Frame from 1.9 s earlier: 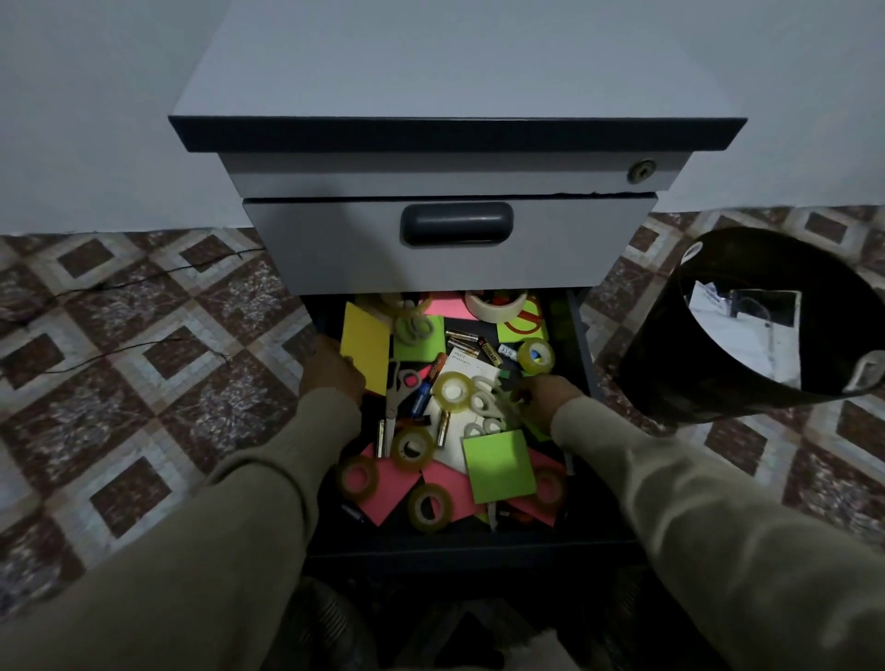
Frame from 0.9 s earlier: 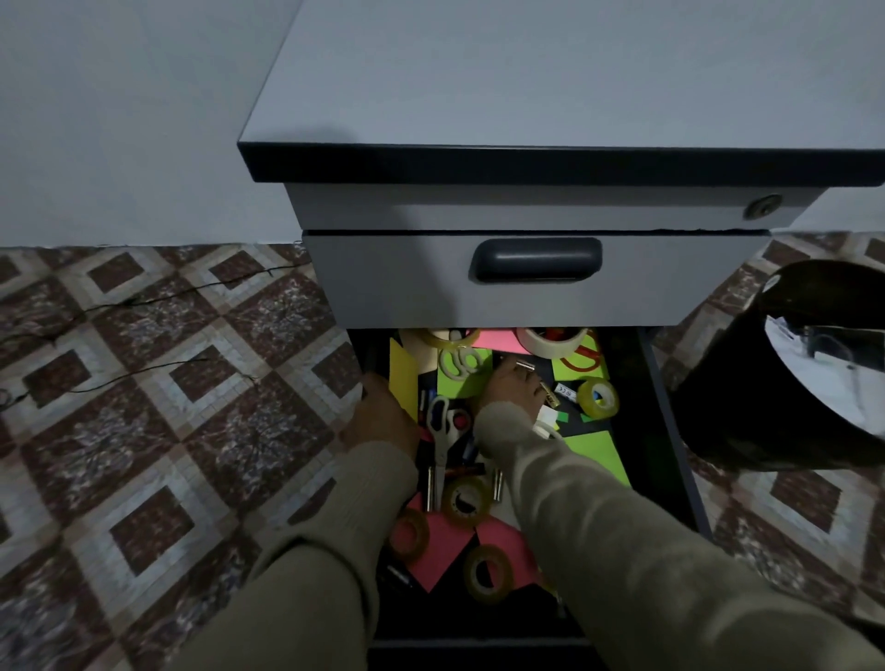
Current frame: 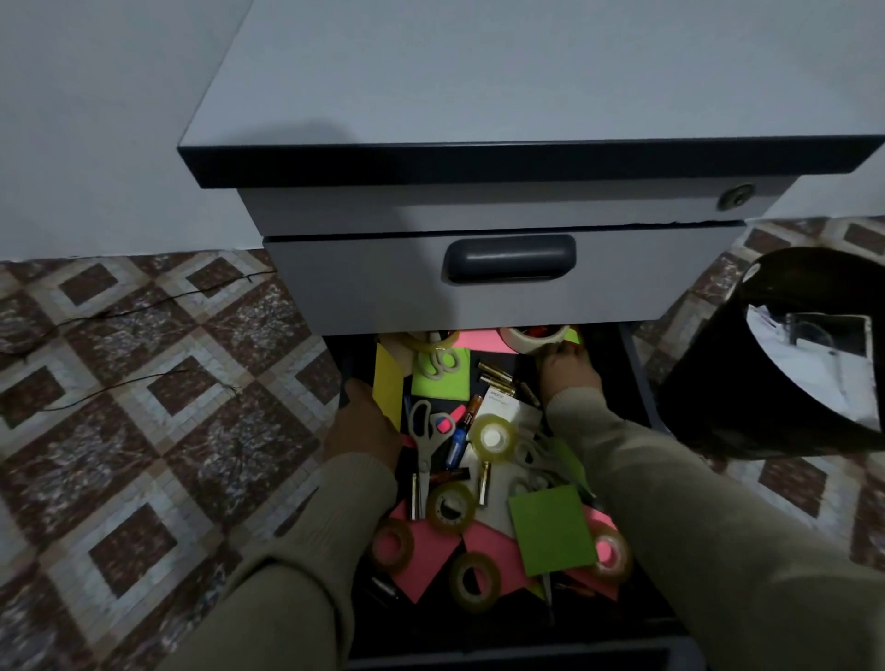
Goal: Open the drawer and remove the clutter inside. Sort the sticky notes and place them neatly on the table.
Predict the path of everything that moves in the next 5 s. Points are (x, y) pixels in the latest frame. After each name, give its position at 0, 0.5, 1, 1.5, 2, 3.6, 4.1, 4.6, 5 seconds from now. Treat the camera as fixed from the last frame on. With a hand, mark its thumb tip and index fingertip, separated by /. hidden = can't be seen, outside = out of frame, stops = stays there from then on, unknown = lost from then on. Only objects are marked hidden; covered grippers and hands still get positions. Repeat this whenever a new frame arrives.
yellow sticky note pad: (389, 385) (388, 385) (401, 417) (421, 431) (449, 434) outside outside outside outside
green sticky note pad: (570, 338) (556, 347) (575, 485) (552, 453) (558, 475) outside outside stops
left hand: (375, 413)/(363, 389) (372, 410)/(362, 390) (375, 429)/(368, 410) (394, 440)/(391, 425) (407, 444)/(407, 433) outside unknown
right hand: (549, 371)/(556, 343) (540, 384)/(539, 372) (571, 468)/(578, 453) (564, 482)/(588, 406) (586, 459)/(584, 441) outside outside outside outside

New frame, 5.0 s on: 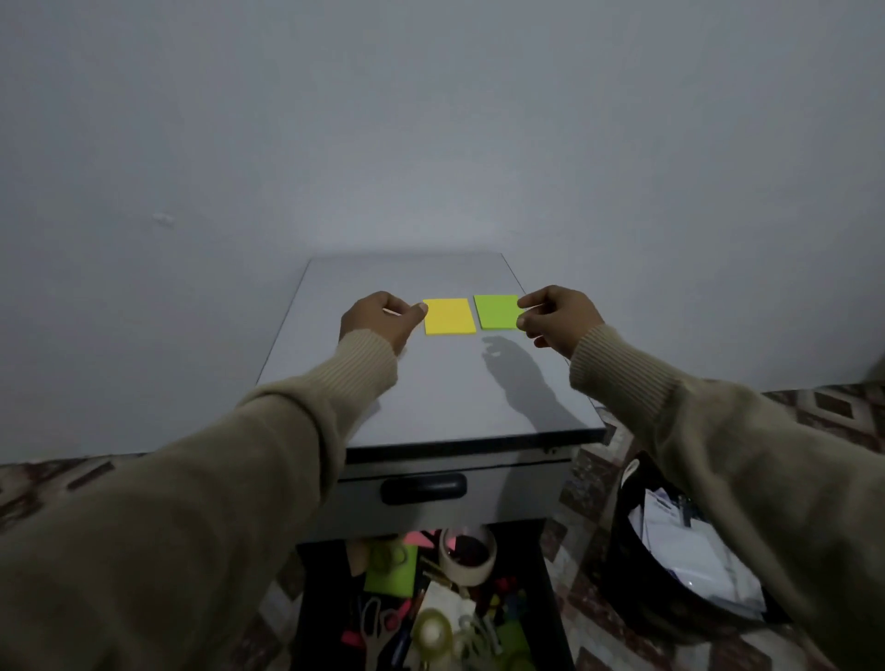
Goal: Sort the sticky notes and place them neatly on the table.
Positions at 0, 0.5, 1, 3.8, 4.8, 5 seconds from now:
light pink sticky note pad: (419, 540) (419, 540) (419, 540) (456, 583) (473, 608) (482, 613)
peach sticky note pad: (357, 556) (357, 556) (357, 556) (359, 566) (371, 566) (364, 580)
left hand: (422, 300)/(410, 313) (384, 501)/(372, 515) (355, 617)/(340, 599) (356, 592)/(351, 581) (356, 587)/(353, 558) (352, 593)/(346, 576)
right hand: (525, 324)/(521, 307) (506, 497)/(501, 488) (470, 637)/(463, 614) (478, 570)/(482, 565) (492, 600)/(491, 593) (497, 608)/(497, 591)

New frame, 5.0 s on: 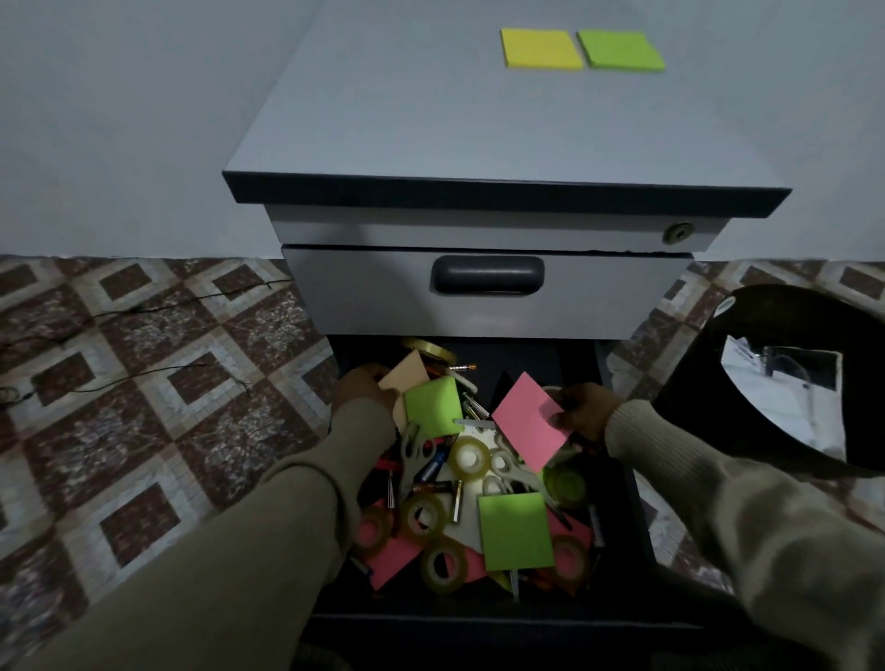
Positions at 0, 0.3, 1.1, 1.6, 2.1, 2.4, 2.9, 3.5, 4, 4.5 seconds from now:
light pink sticky note pad: (532, 421) (542, 418) (664, 239) (682, 46) (650, 25) (634, 66) (645, 63) stops
peach sticky note pad: (404, 379) (390, 367) (464, 232) (526, 71) (511, 29) (528, 45) (543, 78) (561, 75) (564, 63) (564, 63)
left hand: (392, 387)/(385, 372) (377, 372)/(370, 359) (426, 224)/(424, 181) (495, 32)/outside outside (506, 3)/outside (536, 13)/(484, 15) (556, 28)/(505, 12) (589, 32)/(567, 4) (520, 300)/(515, 257)
right hand: (551, 417)/(549, 404) (573, 416)/(571, 414) (757, 236)/(776, 237) (744, 72)/(742, 54) (694, 39)/(684, 35) (688, 32)/(691, 40) (690, 27)/(706, 19) (704, 42)/(719, 28) (736, 43)/(735, 15) (658, 302)/(650, 265)

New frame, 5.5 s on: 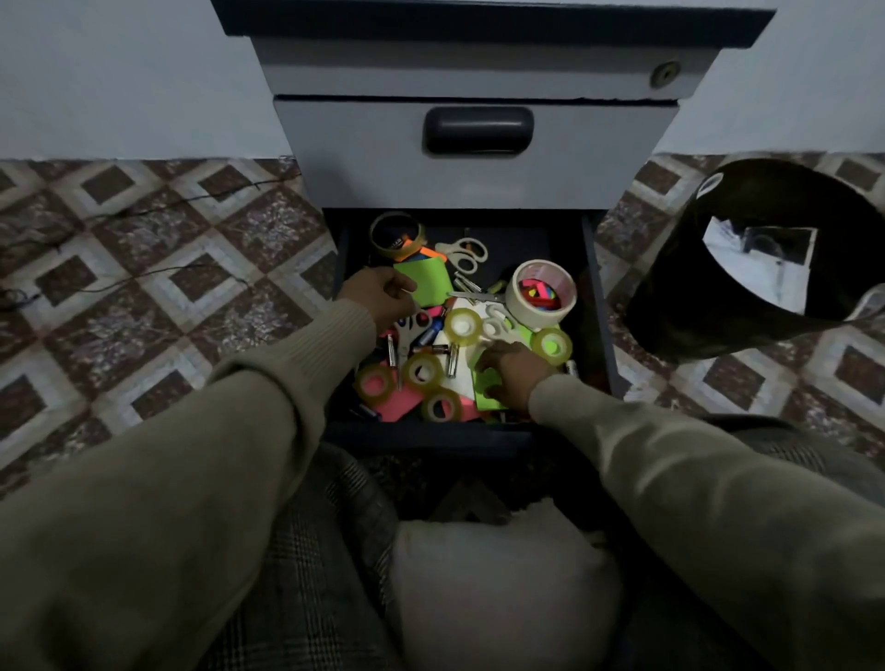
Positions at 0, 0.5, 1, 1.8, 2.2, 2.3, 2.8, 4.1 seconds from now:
white lined notepad: (466, 371) (467, 369) (467, 365) (516, 333) (560, 315) (557, 316) (570, 305) (552, 305)
green sticky note pad: (488, 386) hidden hidden (526, 381) stops
left hand: (405, 302)/(406, 294) (406, 300)/(403, 285) (402, 300)/(402, 287) (411, 323)/(410, 319) unknown
right hand: (486, 387)/(471, 359) (478, 382)/(469, 337) (479, 382)/(469, 351) (538, 315)/(537, 315) (563, 290)/(554, 286) (558, 289)/(551, 286) (576, 280)/(572, 279) (565, 299)/(570, 277)

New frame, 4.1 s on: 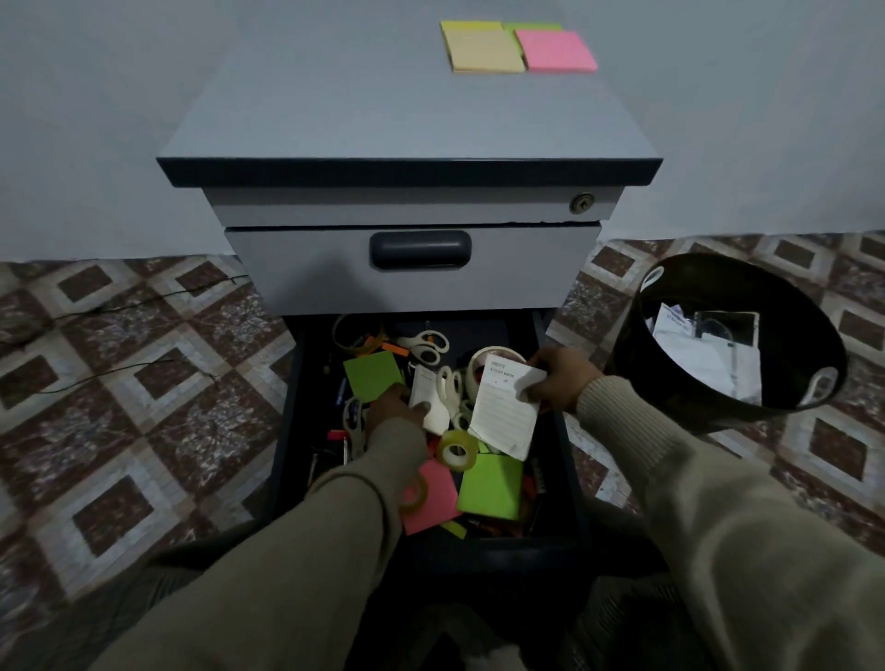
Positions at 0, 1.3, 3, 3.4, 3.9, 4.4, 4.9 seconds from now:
white lined notepad: (506, 405) (573, 175) (560, 52) stops
white printed notepad: (427, 398) (383, 150) (483, 46) (487, 54) stops
left hand: (423, 402)/(407, 400) (351, 174)/(349, 168) (468, 27)/(444, 41) outside/(431, 32) (447, 98)/(460, 66) (407, 307)/(415, 289) (363, 457)/(356, 440)
right hand: (518, 399)/(524, 374) (594, 205)/(581, 179) (596, 3)/outside (595, 13)/outside (566, 97)/(564, 75) (546, 320)/(522, 300) (506, 462)/(496, 441)

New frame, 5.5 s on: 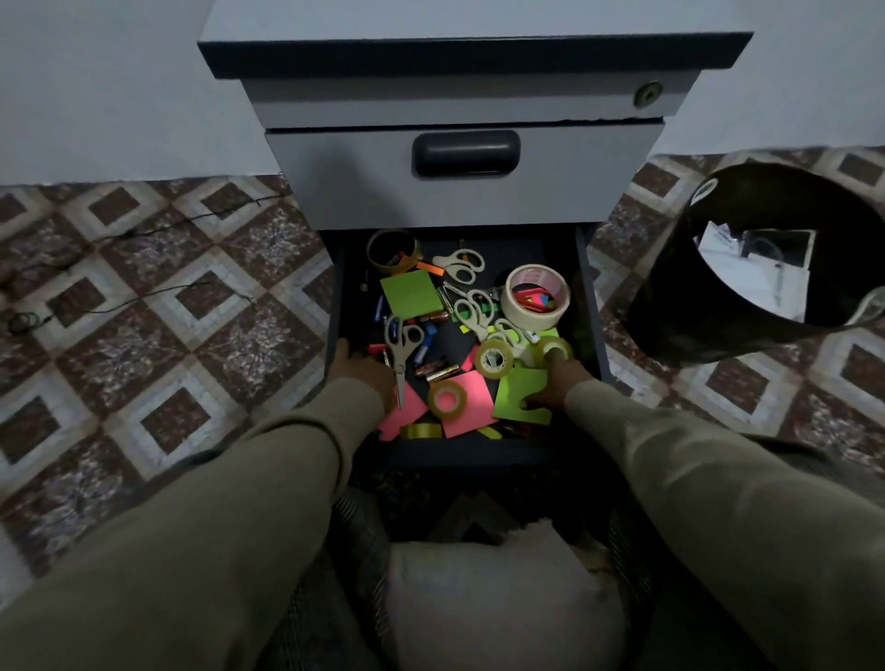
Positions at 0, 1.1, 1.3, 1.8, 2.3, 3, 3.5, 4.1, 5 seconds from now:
neon pink sticky note pad: (402, 411) (401, 412) (405, 411) (411, 388) (441, 250) outside outside outside outside
green sticky note pad: (523, 394) (531, 400) (536, 381) (540, 368) (581, 243) outside outside outside outside
left hand: (382, 391)/(376, 381) (407, 396)/(394, 361) (400, 388)/(419, 369) (397, 366)/(409, 360) (404, 237)/(413, 220) outside outside outside outside
right hand: (521, 402)/(553, 352) (541, 374)/(549, 363) (552, 356)/(560, 347) (556, 350)/(567, 332) (623, 250)/(640, 241) outside outside outside outside

